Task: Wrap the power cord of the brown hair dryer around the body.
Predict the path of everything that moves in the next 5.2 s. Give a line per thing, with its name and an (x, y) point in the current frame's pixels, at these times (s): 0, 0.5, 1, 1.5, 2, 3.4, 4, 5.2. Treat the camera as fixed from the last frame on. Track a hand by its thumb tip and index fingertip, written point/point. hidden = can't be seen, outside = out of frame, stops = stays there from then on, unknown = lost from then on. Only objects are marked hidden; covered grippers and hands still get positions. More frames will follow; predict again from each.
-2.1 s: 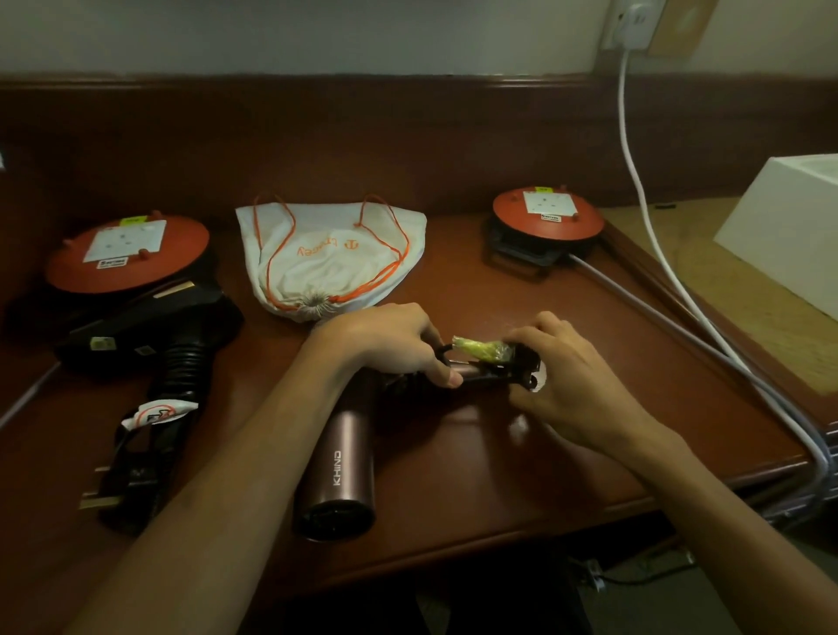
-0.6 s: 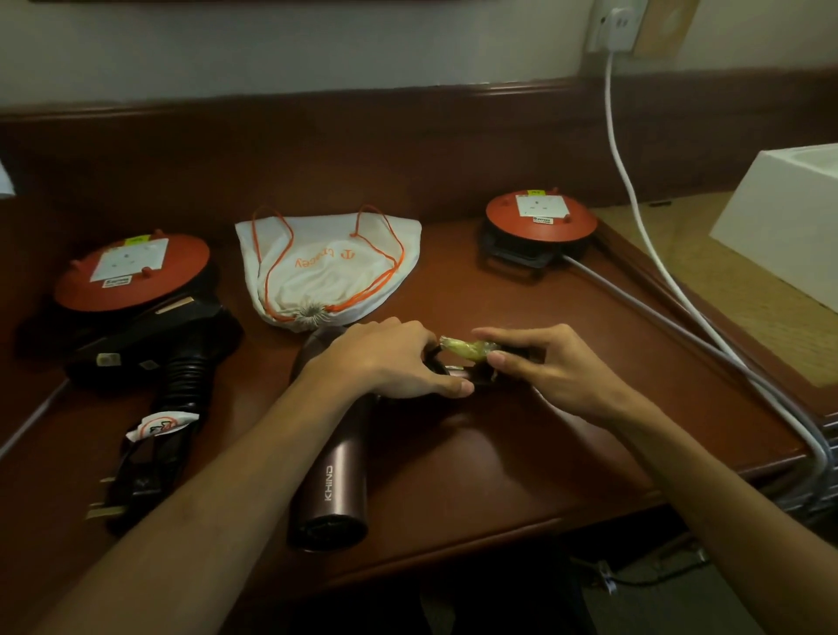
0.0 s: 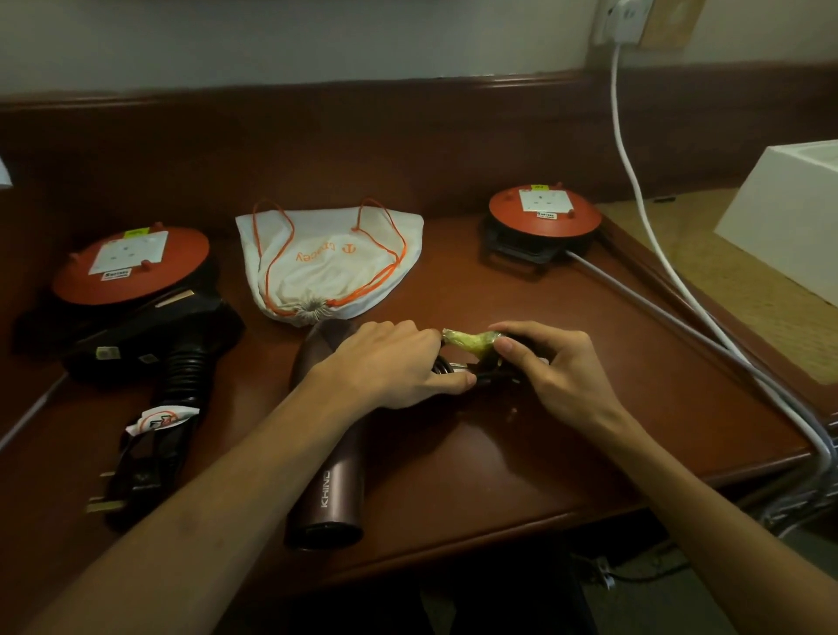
brown hair dryer: (340, 429) (349, 431) (343, 429) (344, 429) (343, 432) (387, 361) (489, 306) (597, 271)
left hand: (475, 374)/(428, 360) (482, 370)/(435, 353) (485, 377)/(437, 360) (490, 378)/(437, 363) (494, 376)/(471, 353) (407, 388)/(358, 298) (463, 321)/(433, 283) (475, 298)/(471, 267)
right hand: (501, 344)/(491, 324) (513, 336)/(495, 337) (501, 327)/(495, 351) (502, 333)/(497, 365) (524, 384)/(505, 347) (465, 364)/(456, 338) (508, 348)/(508, 285) (589, 307)/(595, 278)

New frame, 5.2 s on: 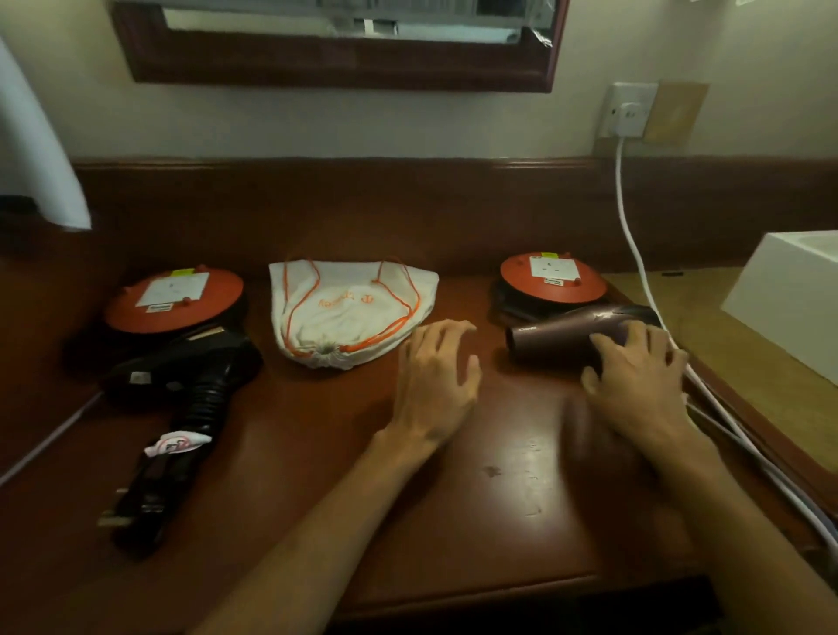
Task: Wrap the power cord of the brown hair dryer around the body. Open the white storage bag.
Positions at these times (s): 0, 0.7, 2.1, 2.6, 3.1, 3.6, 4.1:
white drawstring storage bag: (351, 309) (348, 306) (355, 309) (352, 309) (356, 312) (362, 310) (369, 311)
left hand: (476, 355)/(474, 326) (345, 357)/(346, 341) (339, 356)/(349, 348) (318, 348)/(323, 314) (325, 355)/(320, 317) (302, 351)/(306, 310) (297, 343)/(310, 315)
right hand: (587, 372)/(594, 344) (337, 361)/(348, 351) (396, 339)/(381, 345) (383, 355)/(374, 309) (410, 353)/(398, 289) (423, 329)/(426, 289) (442, 331)/(443, 286)

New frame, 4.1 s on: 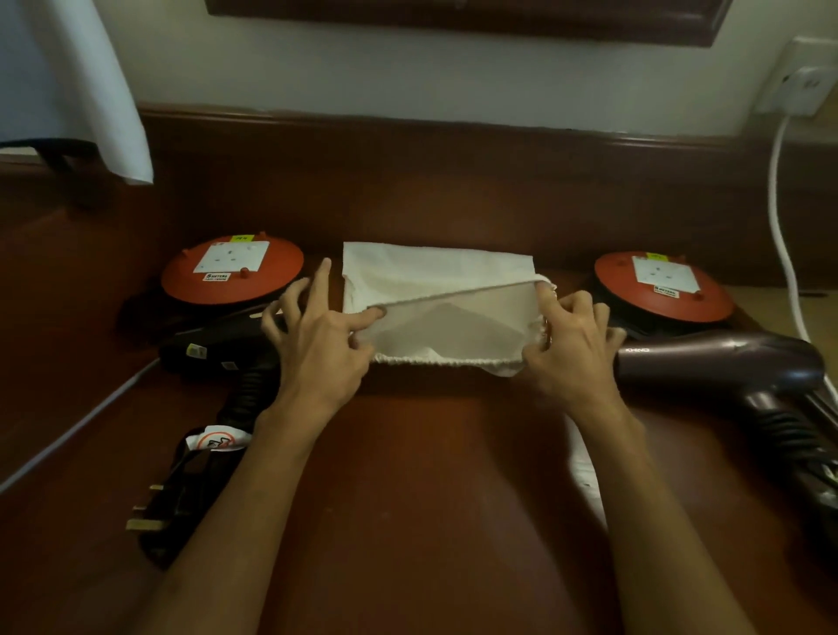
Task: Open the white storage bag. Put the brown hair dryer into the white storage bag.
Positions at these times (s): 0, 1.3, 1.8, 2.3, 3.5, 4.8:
brown hair dryer: (749, 377) (749, 377) (749, 377) (749, 377) (539, 411) (567, 379)
white drawstring storage bag: (445, 306) (444, 307) (452, 355) (450, 361) (469, 363) (510, 409)
left hand: (361, 335)/(378, 304) (327, 327)/(328, 304) (333, 417)/(332, 377) (423, 447)/(425, 407) (587, 342)/(583, 346) (656, 309)/(654, 308)
right hand: (531, 340)/(538, 285) (590, 336)/(572, 327) (599, 405)/(595, 392) (675, 420)/(671, 392) (596, 493)/(589, 400) (592, 437)/(592, 388)

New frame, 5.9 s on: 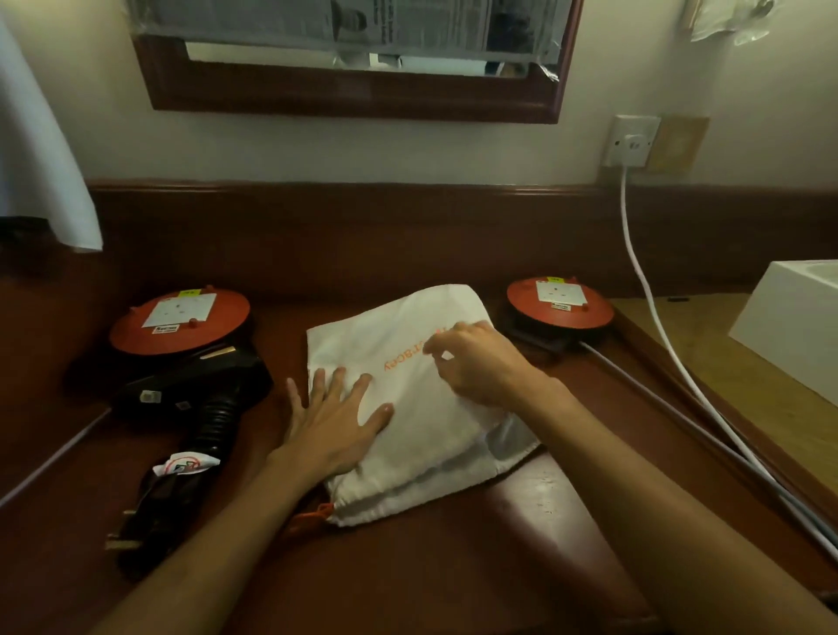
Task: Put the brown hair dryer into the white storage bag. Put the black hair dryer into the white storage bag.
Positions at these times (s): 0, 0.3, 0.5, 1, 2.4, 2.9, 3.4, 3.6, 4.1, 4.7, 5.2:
white drawstring storage bag: (412, 399) (387, 390) (377, 389) (378, 382) (400, 396) (413, 422) (413, 422) (413, 422) (408, 406) (451, 392) (449, 413)
black hair dryer: (212, 408) (212, 408) (212, 408) (212, 408) (212, 408) (213, 404) (299, 360) (399, 348) (494, 384) (443, 458) (424, 440)
left hand: (389, 402)/(368, 367) (374, 403)/(358, 366) (376, 404)/(357, 367) (376, 402)/(358, 364) (345, 378)/(336, 372) (248, 429)/(173, 382) (297, 351)/(302, 346) (384, 355)/(400, 339) (407, 466)/(389, 442) (400, 344)/(405, 346) (405, 344)/(408, 338)
right hand: (439, 353)/(424, 343) (440, 401)/(431, 370) (418, 359)/(419, 359) (430, 367)/(418, 331) (403, 409)/(410, 383) (402, 409)/(408, 391) (391, 406)/(385, 384) (386, 387)/(393, 355) (520, 439)/(507, 385) (486, 514)/(461, 442) (438, 493)/(426, 407)

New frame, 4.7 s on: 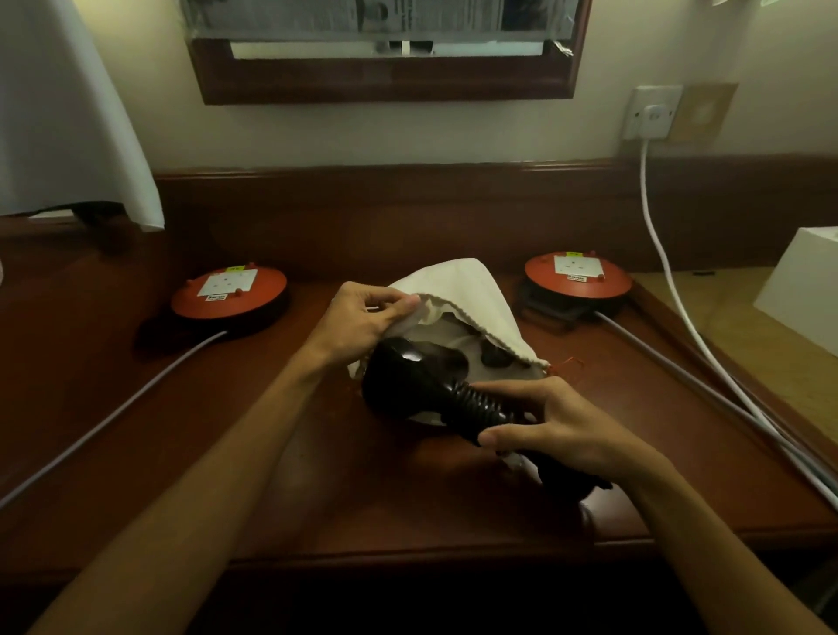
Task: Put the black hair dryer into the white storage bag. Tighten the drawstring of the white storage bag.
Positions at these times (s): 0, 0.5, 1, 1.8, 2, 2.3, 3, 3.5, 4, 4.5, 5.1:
white drawstring storage bag: (452, 327) (449, 339) (448, 337) (433, 336) (437, 335) (436, 337) (426, 332) (428, 337) (422, 325) (418, 327) (426, 328)
black hair dryer: (452, 399) (436, 387) (428, 404) hidden hidden hidden hidden hidden hidden hidden hidden
left hand: (414, 300)/(420, 303) (418, 297)/(421, 294) (417, 307)/(420, 314) (446, 390)/(436, 359) (428, 401)/(437, 371) (384, 416)/(356, 356) (234, 396)/(251, 410) (373, 390)/(367, 403) (297, 382)/(306, 409) (372, 382)/(362, 369) (378, 385)/(366, 401)
right hand: (486, 439)/(467, 383) (446, 426)/(438, 355) (379, 361)/(391, 342) (487, 409)/(494, 393) (526, 424)/(525, 406) (543, 399)/(547, 367) (639, 386)/(637, 398) (508, 389)/(510, 393) (592, 372)/(587, 385) (520, 367)/(518, 359) (488, 381)/(489, 394)

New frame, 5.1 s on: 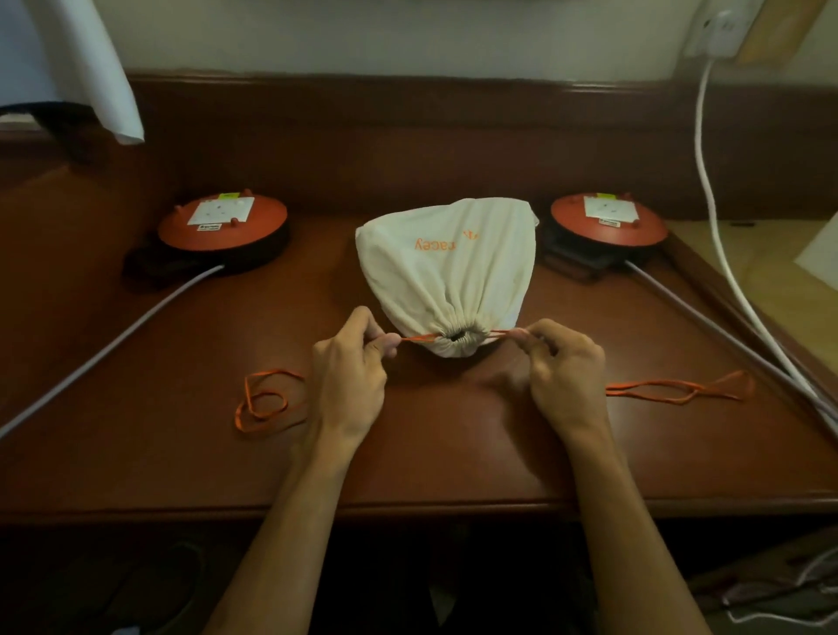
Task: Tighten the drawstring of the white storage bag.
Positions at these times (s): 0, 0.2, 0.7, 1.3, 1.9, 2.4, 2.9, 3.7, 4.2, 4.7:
white drawstring storage bag: (450, 270) (450, 269) (452, 267) (448, 268) (447, 273) (447, 276) (454, 264) (443, 290) (442, 281) (425, 258)
left hand: (394, 331)/(382, 347) (378, 325)/(367, 344) (345, 312)/(341, 329) (428, 333)/(403, 339) (380, 314)/(367, 329) (387, 329)/(362, 336) (287, 226)/(259, 230) (426, 221)/(415, 204) (409, 195)/(398, 188) (407, 266)/(391, 232)
right hand: (514, 331)/(514, 345) (532, 326)/(527, 336) (531, 316)/(524, 326) (459, 324)/(475, 343) (470, 331)/(484, 344) (535, 343)/(569, 371) (636, 189)/(642, 196) (470, 240)/(494, 215) (473, 215)/(499, 195) (444, 262)/(460, 227)

